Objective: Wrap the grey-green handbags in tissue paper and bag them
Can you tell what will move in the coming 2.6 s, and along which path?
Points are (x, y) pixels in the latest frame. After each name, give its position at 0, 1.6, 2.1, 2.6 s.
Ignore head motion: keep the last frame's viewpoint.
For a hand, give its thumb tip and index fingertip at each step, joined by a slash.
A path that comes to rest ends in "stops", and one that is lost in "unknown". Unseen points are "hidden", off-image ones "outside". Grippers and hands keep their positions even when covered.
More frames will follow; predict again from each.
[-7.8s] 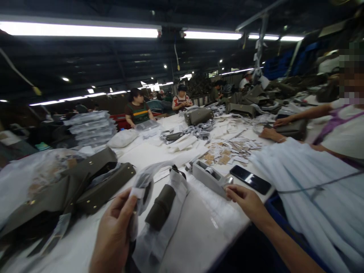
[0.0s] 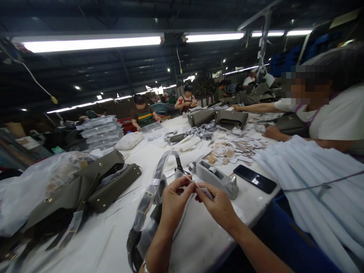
grey-green handbag with tissue wrapping: (161, 220) (168, 200) (167, 202) (163, 212)
small white paper sleeve: (200, 189) (198, 196) (198, 198) (193, 200)
left hand: (195, 184)/(193, 178) (191, 190)/(189, 184) (189, 193)/(187, 187) (186, 206)/(184, 194)

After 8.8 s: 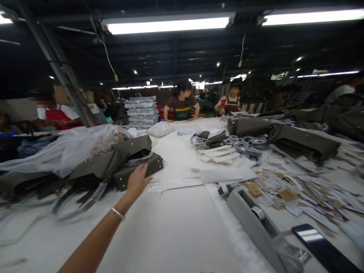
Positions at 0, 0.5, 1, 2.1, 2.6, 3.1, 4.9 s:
grey-green handbag with gold clasp: (138, 171) (142, 163) (157, 179) (174, 259) (172, 264) (170, 269) (171, 260)
left hand: (158, 176)/(153, 167) (142, 165)/(138, 164) (143, 186)/(145, 181) unknown

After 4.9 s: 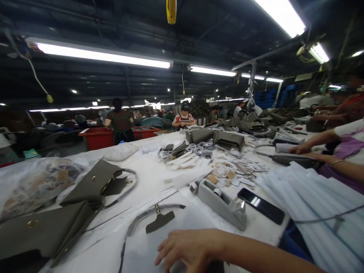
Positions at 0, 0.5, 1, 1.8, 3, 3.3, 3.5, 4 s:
white tissue paper sheet: (162, 246) (166, 259) (166, 253) outside (167, 252) (170, 259) (169, 266) (169, 269)
right hand: outside outside/(169, 267) outside/(181, 272) outside outside outside/(170, 272) outside/(174, 270) outside

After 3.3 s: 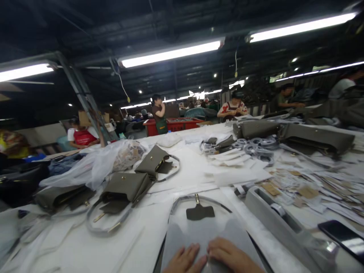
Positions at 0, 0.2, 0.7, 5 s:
white tissue paper sheet: (206, 244) (205, 249) (205, 252) (204, 255)
right hand: (214, 267)/(205, 255) (216, 267)/(209, 255) (214, 268)/(207, 260) (211, 233)/(217, 233)

